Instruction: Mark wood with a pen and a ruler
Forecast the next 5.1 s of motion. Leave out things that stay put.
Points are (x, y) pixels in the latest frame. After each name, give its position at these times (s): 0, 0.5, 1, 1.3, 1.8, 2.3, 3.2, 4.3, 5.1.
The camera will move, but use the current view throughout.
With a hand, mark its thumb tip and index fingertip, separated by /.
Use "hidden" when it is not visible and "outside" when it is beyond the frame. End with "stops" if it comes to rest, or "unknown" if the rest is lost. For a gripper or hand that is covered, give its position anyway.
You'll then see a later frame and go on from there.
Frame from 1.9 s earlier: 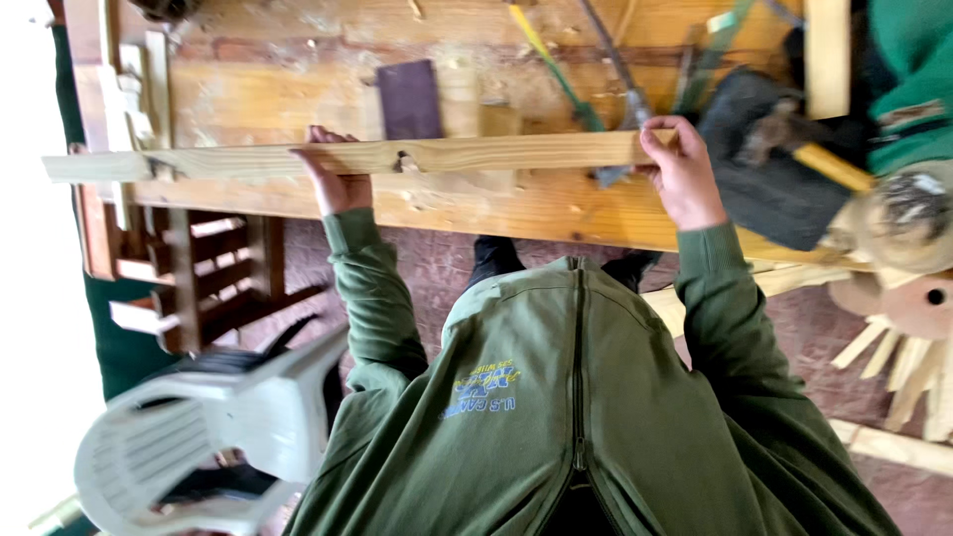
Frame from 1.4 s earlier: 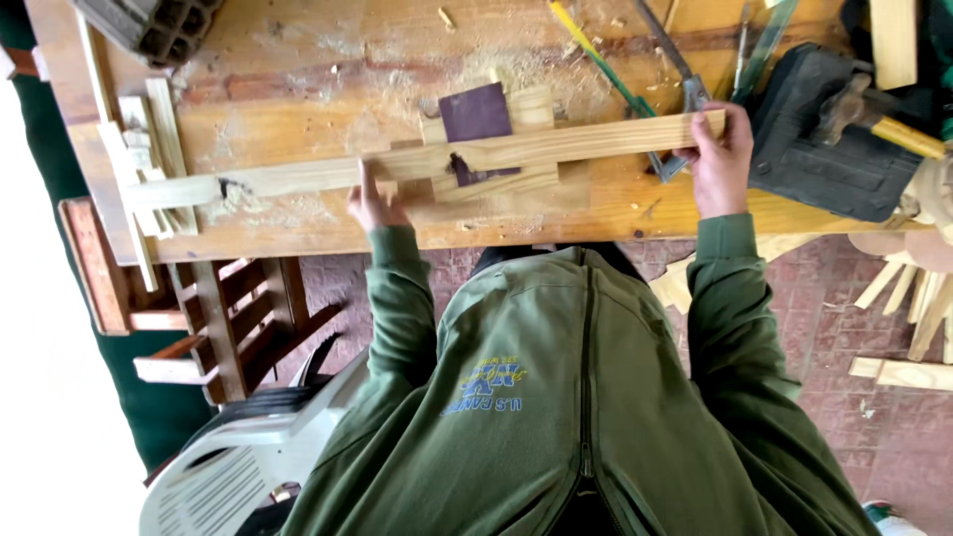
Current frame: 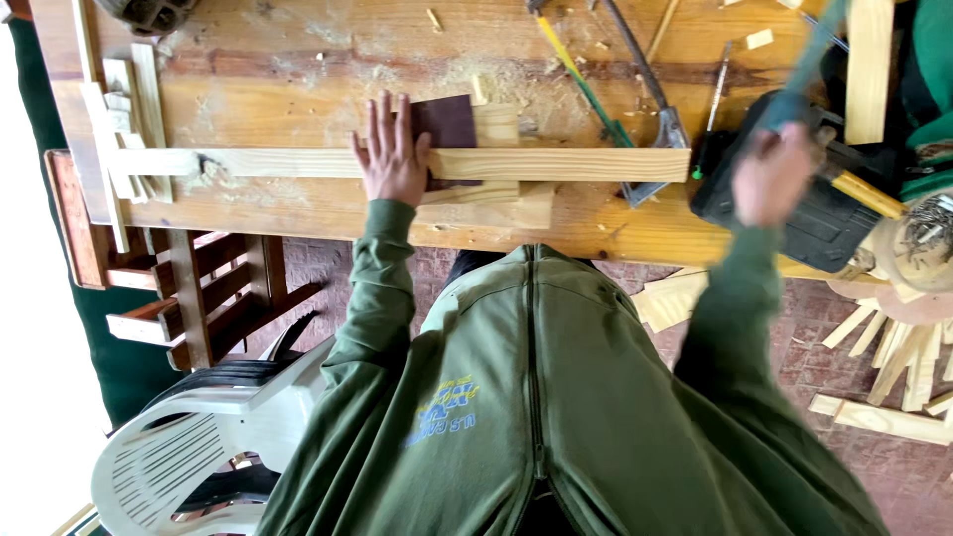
long pine plank with knots: (402, 164) (378, 164) (372, 165) (374, 164) (382, 168) (395, 163) (404, 162) stops
green transparent ruler: (804, 71) (579, 179) (567, 181) (561, 182) (556, 188) (548, 190) (544, 185) (541, 182) (536, 187)
left hand: (426, 133)/(403, 95) (425, 135)/(393, 94) (419, 170)/(427, 166) (430, 175)/(433, 162) (436, 176)/(428, 166) (438, 173)/(430, 162) (439, 177)/(432, 154) (492, 187)/(506, 182) (515, 199)/(508, 178)
right hand: (756, 138)/(762, 138) (569, 170)/(626, 187) (558, 169)/(606, 163) (552, 172)/(603, 151) (563, 179)/(629, 165) (597, 196)/(600, 200) (647, 180)/(640, 192) (645, 183)/(635, 183) (654, 175)/(658, 167)

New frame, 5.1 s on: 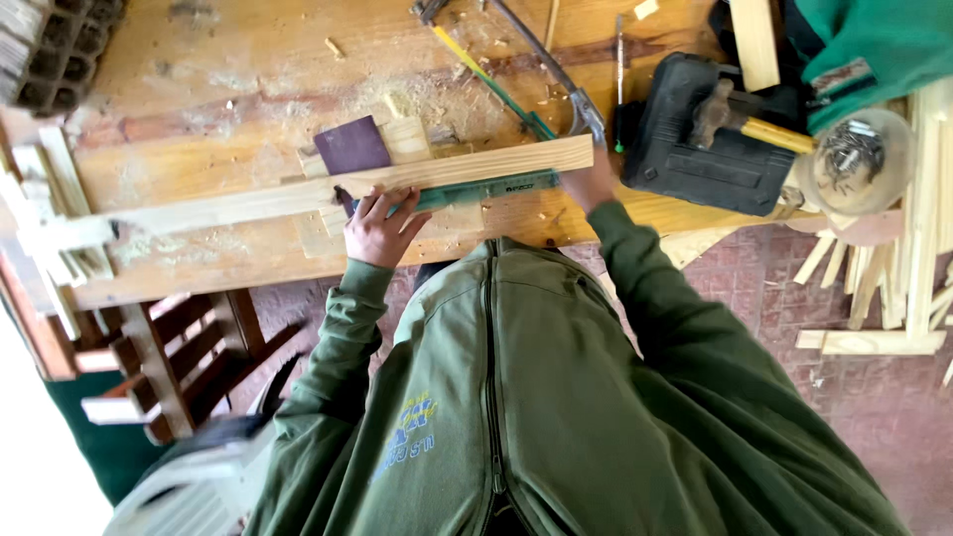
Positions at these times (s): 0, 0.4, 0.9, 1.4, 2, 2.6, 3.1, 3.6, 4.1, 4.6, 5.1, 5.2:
green transparent ruler: (459, 192) (453, 193) (453, 194) (454, 196) (452, 195) (449, 197) (452, 194) (450, 189) (435, 194) (433, 193) (483, 180) (502, 179)
teal pen: hidden hidden (626, 126) (572, 145) (569, 140) (592, 143) (541, 193) (528, 196) (501, 202) (503, 197) (548, 190) (567, 192)
left hand: (428, 210)/(416, 191) (423, 211)/(413, 194) (425, 209)/(413, 195) (422, 206)/(413, 192) (419, 207)/(411, 193) (420, 208)/(411, 194) (418, 214)/(411, 198) (357, 208)/(337, 165) (359, 215)/(340, 172) (358, 214)/(340, 173) (341, 192)/(346, 176) (346, 194)/(349, 173)
right hand: (571, 157)/(574, 149) (544, 144)/(552, 142) (606, 119)/(606, 116) (550, 154)/(559, 154) (550, 151)/(557, 146) (564, 144)/(564, 152) (492, 191)/(498, 192) (493, 180)/(508, 176) (476, 182)/(489, 211) (480, 177)/(492, 208) (525, 168)/(527, 184) (544, 166)/(551, 185)

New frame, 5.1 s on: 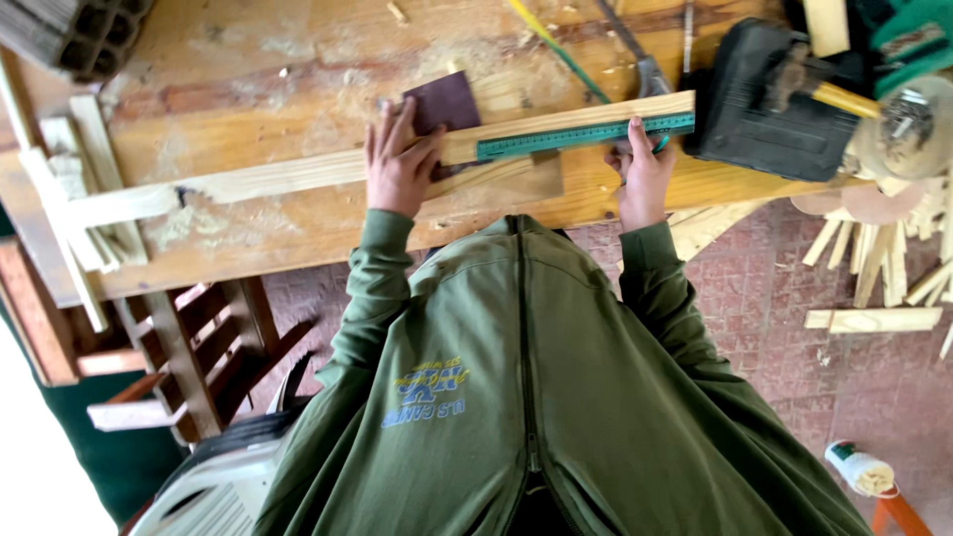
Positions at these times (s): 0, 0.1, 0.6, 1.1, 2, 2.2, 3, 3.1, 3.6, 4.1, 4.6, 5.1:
green transparent ruler: (585, 136) (607, 133) (654, 136) (663, 135) (758, 114) (760, 115) (778, 110) (782, 109) (787, 109) (787, 109) (784, 110) (734, 94)
teal pen: (658, 143) (679, 143) (717, 141) (683, 142) (755, 126) (758, 127) (774, 124) (777, 123) (782, 123) (782, 124) (795, 124) (744, 112)
left hand: (438, 150)/(446, 132) (440, 153)/(447, 129) (528, 140)/(541, 99) (566, 147)/(567, 107) (631, 157)/(624, 89) (652, 152)/(658, 90) (657, 128)/(664, 88) (656, 126)/(664, 87) (655, 129)/(662, 89) (648, 130)/(656, 92) (646, 130)/(653, 94) (653, 133)/(642, 94)
right hand: (635, 120)/(633, 138) (658, 116)/(659, 139) (709, 127)/(705, 132) (649, 130)/(649, 127) (749, 112)/(742, 110) (756, 113)/(743, 107) (772, 107)/(758, 102) (776, 106)/(759, 101) (782, 105)/(763, 102) (782, 105)/(763, 102) (795, 102)/(770, 103) (711, 101)/(708, 106)

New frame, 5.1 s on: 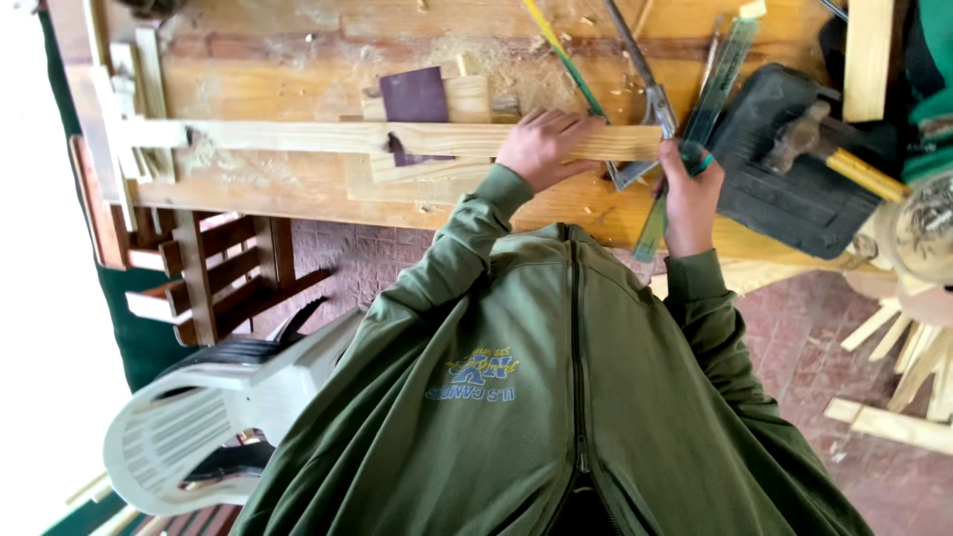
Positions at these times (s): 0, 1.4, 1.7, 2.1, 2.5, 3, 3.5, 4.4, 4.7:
long pine plank with knots: (380, 138) (362, 141) (356, 140) (370, 139) (368, 138) (360, 137) (362, 140) (380, 139) (363, 138)
green transparent ruler: (692, 141) (708, 131) (634, 174) (515, 163) (481, 161) (492, 158) (545, 160) (527, 160) (493, 158)
teal pen: (700, 162) (694, 168) (641, 200) (532, 185) (504, 182) (507, 180) (571, 185) (553, 179) (519, 176)
left hand: (601, 164)/(596, 122) (414, 121)/(406, 77) (412, 117)/(392, 68) (418, 121)/(374, 53) (419, 126)/(392, 92) (401, 122)/(406, 123) (430, 173)/(429, 131) (414, 172)/(410, 99) (413, 177)/(409, 101)
right hand: (666, 144)/(666, 149) (678, 134)/(669, 144) (632, 169)/(622, 172) (508, 159)/(516, 180) (482, 153)/(490, 173) (486, 151)/(498, 169) (549, 154)/(556, 163) (524, 153)/(522, 164) (489, 151)/(498, 191)

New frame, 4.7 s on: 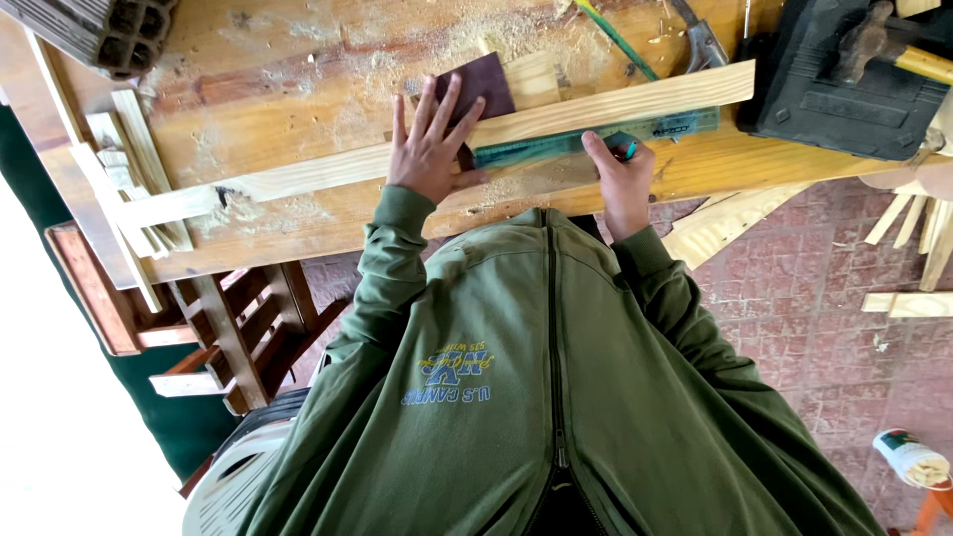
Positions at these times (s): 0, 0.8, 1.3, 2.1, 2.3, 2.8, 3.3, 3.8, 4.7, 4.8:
teal pen: (630, 150) (623, 161) (625, 152) (629, 150) (632, 146) hidden hidden hidden (739, 131) (744, 127)
left hand: (497, 180)/(483, 99) (498, 169)/(483, 105) (501, 159)/(484, 100) (503, 154)/(488, 98) (499, 149)/(487, 98) (497, 151)/(488, 97) (496, 149)/(523, 138) (501, 149)/(505, 141) stops
right hand: (588, 132)/(608, 172) (584, 144)/(588, 173) (585, 139)/(593, 167) (598, 133)/(595, 148) (601, 134)/(617, 167) (657, 112)/(663, 117) (655, 107)/(657, 112) (654, 110)/(656, 114) (687, 124)/(764, 80) (693, 119)/(767, 79)

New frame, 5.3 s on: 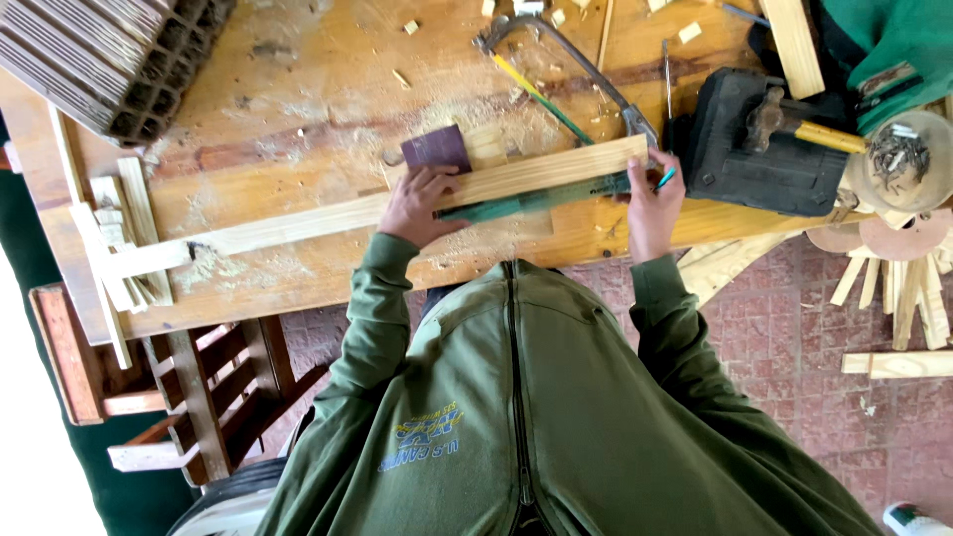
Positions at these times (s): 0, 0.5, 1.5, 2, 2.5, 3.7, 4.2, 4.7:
long pine plank with knots: (384, 207) (363, 209) (362, 212) (327, 218) (321, 217) (337, 213) (316, 221) (318, 222)
green transparent ruler: (536, 199) (527, 201) (537, 206) (533, 205) (535, 205) (527, 209) (508, 213) (506, 215)
teal pen: (664, 177) (654, 177) (652, 170) (624, 175) (624, 177) (629, 173) (594, 179) (595, 180)
left hand: (472, 222)/(458, 191) (468, 214)/(458, 183) (479, 209)/(474, 170) (475, 203)/(464, 172) (489, 206)/(481, 168) (479, 214)/(473, 171) (479, 211)/(471, 173) (473, 204)/(466, 182)
right hand: (636, 161)/(652, 149) (621, 162)/(634, 155) (620, 171)/(623, 173) (595, 180)/(594, 182) (594, 179)/(593, 183) (598, 178)/(608, 174) (562, 180)/(563, 187) (564, 184)/(564, 191)

